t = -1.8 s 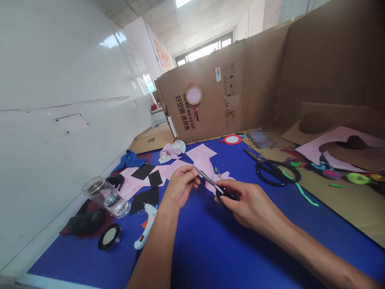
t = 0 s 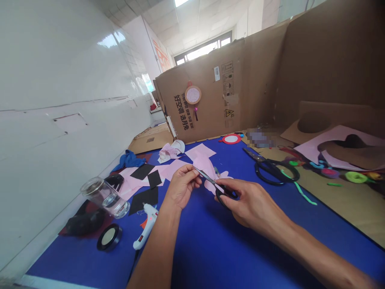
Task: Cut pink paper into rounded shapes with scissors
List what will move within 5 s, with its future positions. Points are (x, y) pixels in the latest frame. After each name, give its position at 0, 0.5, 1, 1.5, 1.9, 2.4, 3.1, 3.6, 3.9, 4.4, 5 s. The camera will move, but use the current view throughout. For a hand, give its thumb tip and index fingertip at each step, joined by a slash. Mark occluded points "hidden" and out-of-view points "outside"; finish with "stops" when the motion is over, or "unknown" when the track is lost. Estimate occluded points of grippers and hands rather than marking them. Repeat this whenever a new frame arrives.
small black-handled scissors: (215, 185) (216, 189) (217, 189) (216, 187) (216, 186) (216, 186) (216, 186) (216, 186) (215, 188) (230, 170) (245, 160)
lobed pink paper cutout: (205, 169) (207, 170) (208, 170) (207, 170) (208, 169) (207, 169) (209, 171) (210, 170) (200, 166) (206, 161) (224, 167)
left hand: (202, 171)/(196, 173) (202, 171)/(197, 172) (202, 171)/(198, 172) (203, 171)/(199, 173) (203, 171)/(199, 173) (206, 172)/(201, 175) (204, 173)/(199, 174) (204, 173)/(199, 175) (195, 168)/(190, 169) (198, 167)/(192, 168) (218, 175)/(212, 174)
right hand: (221, 195)/(211, 185) (215, 198)/(211, 190) (214, 201)/(212, 195) (217, 196)/(213, 189) (221, 196)/(215, 192) (220, 195)/(214, 191) (221, 195)/(214, 191) (221, 197)/(214, 191) (222, 199)/(213, 191) (226, 171)/(227, 172) (234, 169)/(243, 162)

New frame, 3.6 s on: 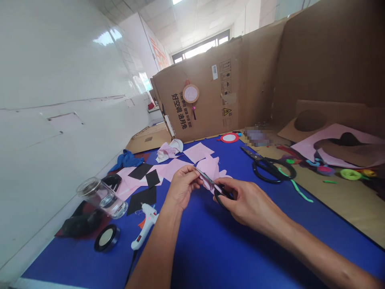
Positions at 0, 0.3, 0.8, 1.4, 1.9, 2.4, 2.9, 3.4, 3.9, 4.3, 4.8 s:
small black-handled scissors: (214, 185) (213, 187) (228, 169) (243, 159) (243, 155) (236, 161) (230, 168) (227, 172) (224, 186) stops
lobed pink paper cutout: (208, 169) (199, 165) (204, 160) (222, 166) (220, 166) (214, 177) (214, 186) (215, 191) (198, 177) (194, 176) (194, 176)
left hand: (202, 173)/(197, 174) (193, 168)/(188, 169) (196, 166)/(190, 167) (216, 174)/(211, 173) (212, 173)/(208, 174) (210, 173)/(212, 169) (211, 182)/(209, 180) (220, 189)/(218, 184) (197, 170)/(194, 169) stops
right hand: (219, 196)/(213, 190) (220, 198)/(211, 190) (224, 170)/(225, 171) (232, 168)/(241, 160) (233, 167)/(238, 156) (227, 175)/(231, 162) (224, 182)/(226, 169) (222, 183)/(224, 171) (225, 189)/(221, 192) (224, 192)/(220, 195) (224, 193)/(221, 197)

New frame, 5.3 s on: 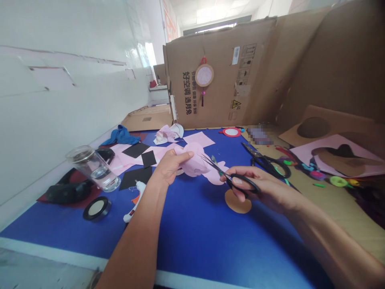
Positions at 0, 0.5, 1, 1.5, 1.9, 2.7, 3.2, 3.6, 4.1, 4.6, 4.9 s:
small black-handled scissors: (226, 175) (224, 176) (224, 177) (221, 177) (219, 176) (219, 173) stops
lobed pink paper cutout: (194, 161) (194, 162) (195, 163) (200, 164) (200, 163) (205, 165) (207, 166) (207, 168) (207, 168) (209, 167) (209, 167)
left hand: (196, 153)/(193, 152) (197, 155)/(194, 154) (198, 156)/(196, 155) (204, 158)/(201, 157) (203, 157)/(201, 156) (210, 161)/(206, 159) (212, 162)/(209, 160) stops
right hand: (231, 180)/(222, 184) (226, 183)/(219, 184) (220, 187)/(217, 183) (217, 187)/(213, 181) (218, 185)/(215, 179) (217, 183)/(220, 175) (218, 181)/(219, 177) stops

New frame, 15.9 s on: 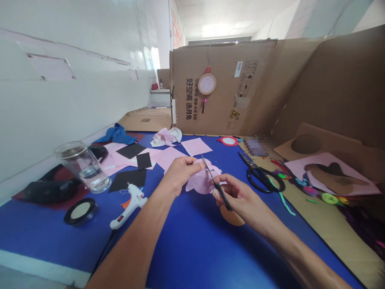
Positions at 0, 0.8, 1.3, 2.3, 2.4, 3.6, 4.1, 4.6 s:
right hand: (209, 191)/(213, 189) (212, 190)/(213, 189) (210, 192)/(213, 188) (209, 191)/(213, 188) (210, 191)/(214, 190) (214, 184)/(216, 184) (212, 188)/(215, 187) (211, 191)/(214, 186)

